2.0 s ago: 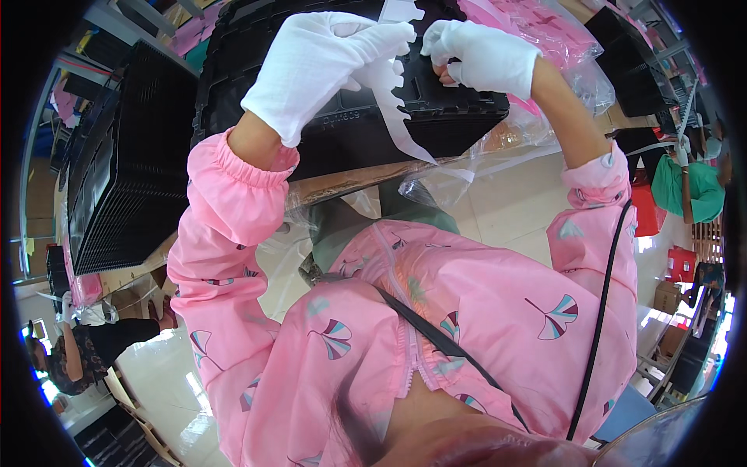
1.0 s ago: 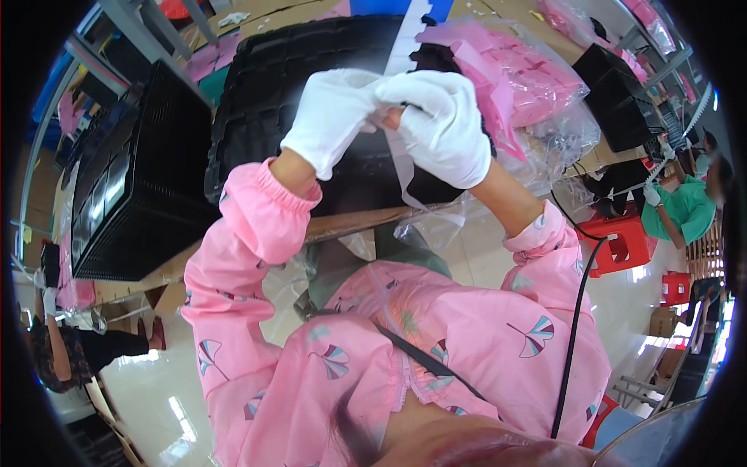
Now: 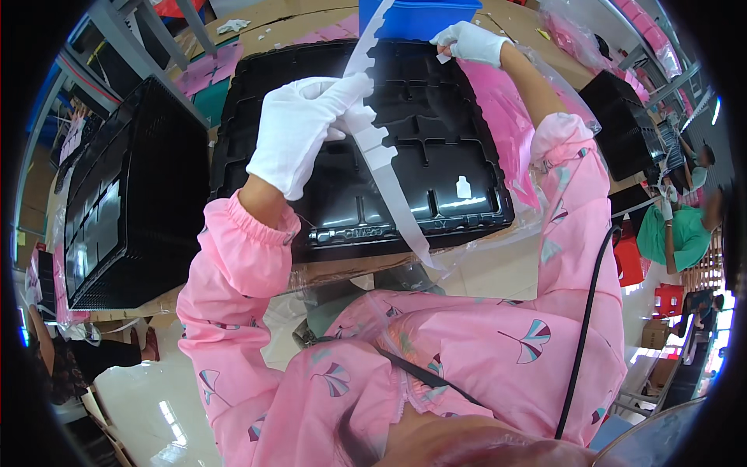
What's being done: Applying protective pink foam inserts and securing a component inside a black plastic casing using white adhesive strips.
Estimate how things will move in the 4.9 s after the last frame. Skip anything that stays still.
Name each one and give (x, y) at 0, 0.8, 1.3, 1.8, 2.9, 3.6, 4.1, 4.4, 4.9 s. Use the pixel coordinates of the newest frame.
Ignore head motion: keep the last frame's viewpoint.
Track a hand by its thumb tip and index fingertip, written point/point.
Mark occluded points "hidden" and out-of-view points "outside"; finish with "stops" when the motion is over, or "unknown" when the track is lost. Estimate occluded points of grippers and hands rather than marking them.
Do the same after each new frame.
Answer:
long white adhesive tab strip: (362, 117) (369, 127) (394, 135) (403, 159) (395, 117) (438, 155) (473, 152) (449, 130) (397, 140)
small white adhesive tab: (381, 155) (385, 166) (403, 180) (405, 189) (269, 206) (261, 211) stops
small white adhesive tab: (371, 138) (379, 151) (399, 150) hidden hidden hidden hidden hidden (409, 196)
left hand: (363, 79)/(365, 90) (382, 92)/(376, 104) (407, 84)/(402, 95) (418, 104)/(410, 115) (419, 214)/(393, 205) (426, 262)/(417, 261) (399, 236)/(364, 181) (442, 202)/(424, 158) (407, 119)/(402, 118)
right hand: (449, 50)/(441, 50) (438, 57)/(431, 56) (455, 86)/(453, 69) (426, 157)/(424, 139) (280, 169)/(280, 169) (272, 174)/(276, 179) (274, 157)/(265, 134) (306, 139)/(303, 126) (438, 162)/(444, 136)

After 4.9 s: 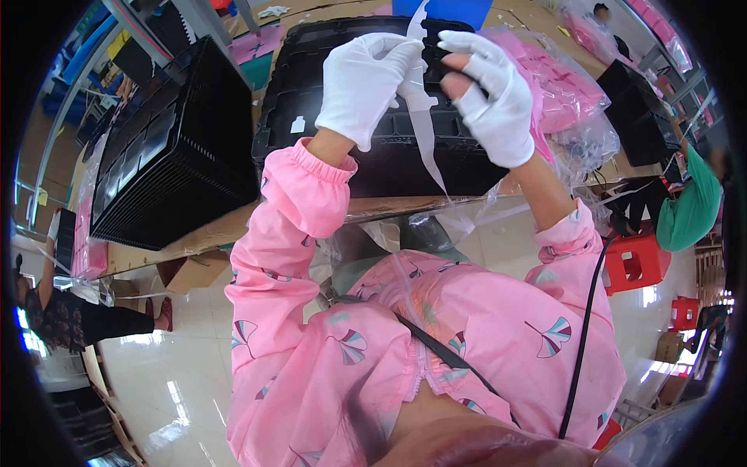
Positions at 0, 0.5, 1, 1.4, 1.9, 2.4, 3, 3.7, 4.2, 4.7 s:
long white adhesive tab strip: (414, 79) (423, 94) (424, 84) (497, 46) stops
small white adhesive tab: (421, 103) (421, 85) (428, 31) (324, 29) (314, 36) stops
left hand: (417, 46)/(415, 51) (422, 48)/(420, 53) (424, 53)/(425, 60) (328, 111)/(316, 94) (299, 114)/(273, 98) (299, 116)/(276, 97) (280, 113)/(268, 99) (265, 122)/(260, 105) stops
right hand: (443, 77)/(445, 57) (434, 98)/(430, 80) (443, 37)/(435, 31) (331, 23)/(334, 25) (321, 31)/(322, 33) (320, 32)/(322, 35) (317, 23)/(313, 15) (312, 109)/(312, 109) stops

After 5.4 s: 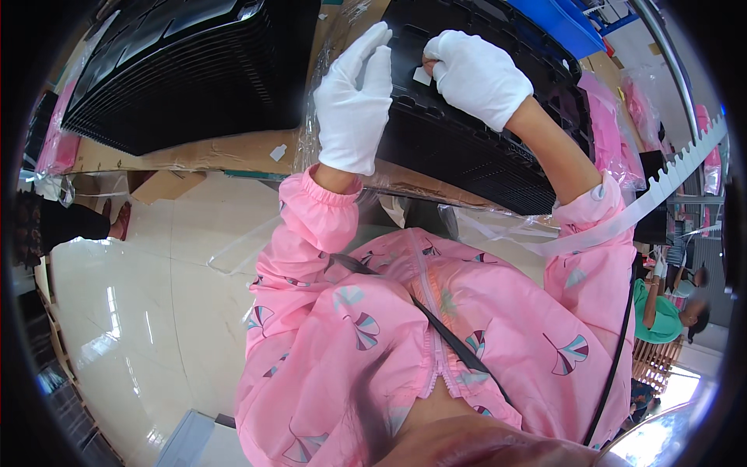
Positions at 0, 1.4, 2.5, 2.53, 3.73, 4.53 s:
small white adhesive tab: (421, 76) (472, 52) hidden hidden hidden hidden
left hand: (386, 53)/(380, 32) (418, 39)/(392, 4) (524, 63)/(531, 56) (525, 64)/(531, 56) unknown
right hand: (438, 66)/(435, 66) (480, 54)/(477, 49) (568, 154)/(564, 147) (568, 155)/(565, 148) (571, 161)/(567, 159) (566, 166)/(563, 164)

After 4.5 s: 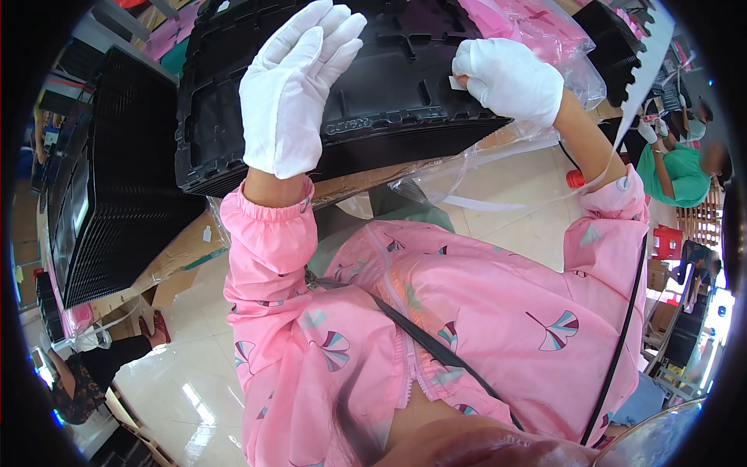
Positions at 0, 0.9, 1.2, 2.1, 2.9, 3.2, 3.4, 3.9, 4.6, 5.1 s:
right hand: (467, 77)/(464, 77) (384, 32)/(374, 30) outside outside outside outside (279, 31)/(272, 27) outside outside (221, 2)/outside

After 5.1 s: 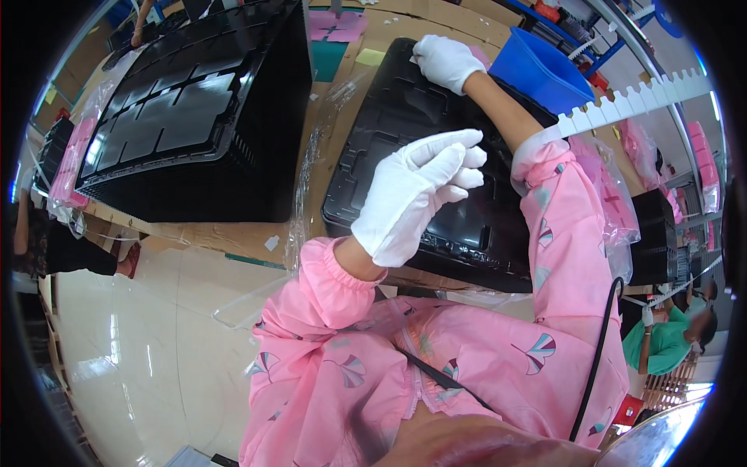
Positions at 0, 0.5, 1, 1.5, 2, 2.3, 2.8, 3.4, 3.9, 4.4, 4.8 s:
left hand: (457, 147)/(472, 136) (455, 145)/(469, 133) (457, 147)/(474, 137) (456, 153)/(476, 140) (453, 153)/(474, 139) (451, 153)/(473, 139) (453, 161)/(476, 147) (457, 166)/(479, 156) stops
right hand: (416, 60)/(421, 59) (416, 54)/(420, 54) (417, 54)/(420, 55) (415, 51)/(419, 57) (408, 43)/(413, 51) (409, 41)/(409, 50) (419, 47)/(413, 47) (417, 52)/(413, 49) (416, 51)/(416, 55) (416, 46)/(418, 53) (420, 56)/(418, 52)

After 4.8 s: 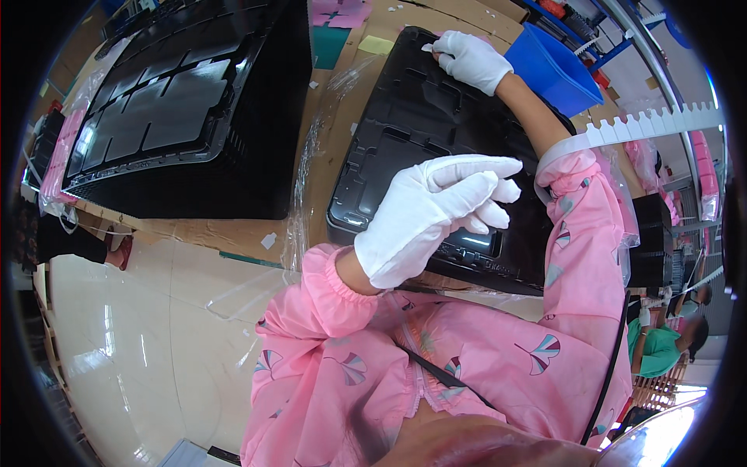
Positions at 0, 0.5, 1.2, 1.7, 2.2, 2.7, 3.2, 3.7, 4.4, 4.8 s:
small white adhesive tab: (427, 48) (427, 46) (457, 49) hidden hidden hidden hidden hidden hidden hidden
pink cut-out protective sheet: (604, 211) (604, 211) (604, 211) (604, 211) (604, 211) (604, 211) (604, 211) (604, 211) (593, 136) (583, 142)
left hand: (491, 176)/(507, 165) (494, 173)/(509, 162) (486, 165)/(502, 154) (526, 74)/(519, 77) (549, 18)/(545, 17) (536, 29)/(528, 17) (578, 100)/(559, 96) (567, 112)/(550, 107) (570, 85)/(549, 88) (543, 56)/(538, 79)
right hand: (437, 54)/(433, 49) (431, 44)/(431, 43) (462, 48)/(454, 52) (529, 92)/(522, 77) (595, 162)/(593, 151) (598, 163)/(587, 158) (588, 172)/(594, 164) (635, 176)/(638, 151) (617, 134)/(611, 114) (601, 120)/(597, 110)

